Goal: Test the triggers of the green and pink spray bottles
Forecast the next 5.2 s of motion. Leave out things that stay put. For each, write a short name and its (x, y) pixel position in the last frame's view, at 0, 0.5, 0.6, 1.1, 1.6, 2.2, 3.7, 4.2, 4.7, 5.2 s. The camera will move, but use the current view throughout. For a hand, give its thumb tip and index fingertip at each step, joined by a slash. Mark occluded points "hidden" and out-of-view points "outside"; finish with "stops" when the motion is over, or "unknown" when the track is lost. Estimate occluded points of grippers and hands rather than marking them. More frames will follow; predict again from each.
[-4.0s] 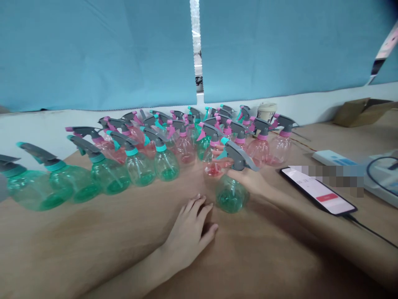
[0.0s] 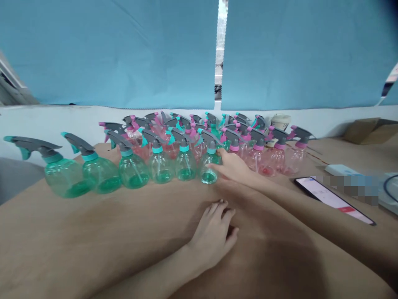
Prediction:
pink spray bottle: (233, 153) (233, 153) (233, 153) (232, 158) (253, 183) (287, 211) (273, 186) stops
left hand: (235, 230)/(236, 214) (231, 224)/(233, 210) (231, 223)/(232, 209) (231, 222)/(232, 208) (237, 217)/(228, 191) (282, 242)/(265, 197) (244, 222)/(243, 196) (244, 221)/(244, 200) (243, 219)/(242, 203) (243, 219)/(243, 203)
right hand: (209, 164)/(216, 154) (231, 161)/(233, 158) (240, 159)/(242, 155) (227, 155)/(235, 150) (246, 185)/(254, 176) (282, 209)/(273, 180) (262, 175)/(255, 164) (264, 174)/(261, 169) stops

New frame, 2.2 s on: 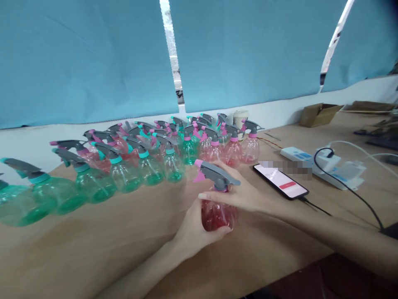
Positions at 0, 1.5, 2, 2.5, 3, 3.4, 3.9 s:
pink spray bottle: (218, 201) (211, 179) stops
left hand: (226, 228)/(213, 191) (203, 218)/(202, 194) (203, 216)/(203, 197) (203, 215)/(203, 200) stops
right hand: (205, 200)/(206, 176) (209, 172)/(202, 164) (210, 171)/(207, 168) (211, 173)/(207, 167) (211, 171)/(207, 166) (210, 171)/(207, 166) (211, 173)/(202, 159)

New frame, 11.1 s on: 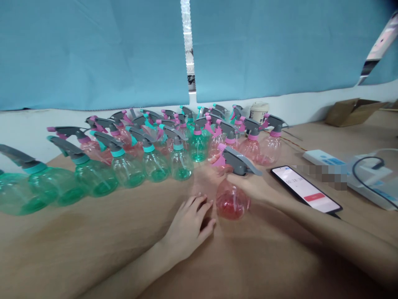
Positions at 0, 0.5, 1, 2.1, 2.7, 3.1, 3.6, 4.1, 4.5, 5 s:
pink spray bottle: (234, 190) (234, 191) (233, 190) (233, 190) (233, 189) (233, 190) (233, 190) (232, 190) (223, 186) (201, 166)
left hand: (212, 221)/(214, 204) (213, 221)/(214, 204) (212, 220)/(214, 204) (213, 221)/(214, 204) (212, 222)/(213, 204) (213, 220)/(214, 204) (213, 221)/(214, 204) (213, 221)/(214, 204) (212, 220)/(211, 203) (207, 215)/(205, 202)
right hand: (228, 177)/(218, 157) (226, 174)/(223, 170) (227, 175)/(223, 165) (229, 174)/(231, 171) (229, 175)/(226, 168) (228, 174)/(230, 170) (227, 174)/(228, 169) (226, 173)/(225, 170) (215, 166)/(216, 151) (196, 151)/(199, 151)

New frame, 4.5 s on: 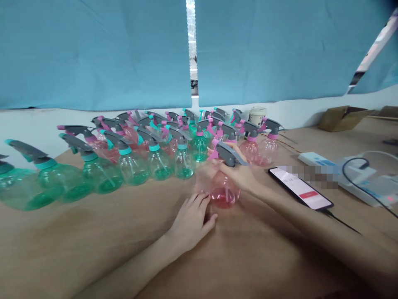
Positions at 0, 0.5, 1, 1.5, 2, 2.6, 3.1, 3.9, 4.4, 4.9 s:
pink spray bottle: (226, 179) (207, 163) (203, 157) (204, 155) (204, 155) (206, 152) stops
pink spray bottle: (230, 145) (230, 145) (230, 145) (230, 145) (230, 145) (230, 145) (232, 154) (220, 201) (224, 204) (238, 190)
left hand: (214, 215)/(213, 199) (209, 211)/(207, 199) (210, 211)/(208, 200) (210, 210)/(209, 199) (209, 210)/(207, 198) (208, 208)/(207, 197) (208, 208)/(207, 197) (224, 225)/(214, 182) (226, 233)/(217, 192) (221, 226)/(219, 199)
right hand: (218, 164)/(219, 150) (199, 150)/(202, 151) (197, 142)/(199, 147) (194, 148)/(200, 145) (200, 152)/(209, 144) (232, 152)/(238, 142) (227, 157)/(236, 147) (211, 197)/(211, 170) (217, 186)/(214, 178) (236, 175)/(235, 170)

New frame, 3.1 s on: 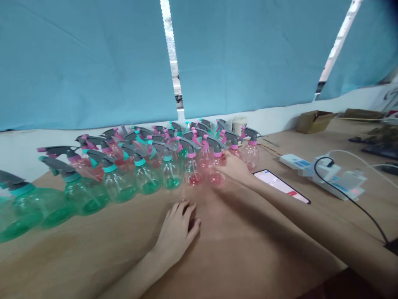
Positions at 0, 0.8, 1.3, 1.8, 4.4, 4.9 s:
pink spray bottle: (216, 164) (200, 213) (206, 215) (215, 200) (205, 184) (204, 183)
left hand: (196, 220)/(196, 208) (210, 236)/(199, 194) (213, 244)/(204, 203) (210, 238)/(207, 210) (204, 227)/(200, 209) (204, 228)/(201, 210)
right hand: (213, 167)/(221, 157) (192, 209)/(193, 183) (201, 197)/(198, 190) (218, 185)/(216, 180) (203, 174)/(204, 173) (203, 174)/(205, 171)

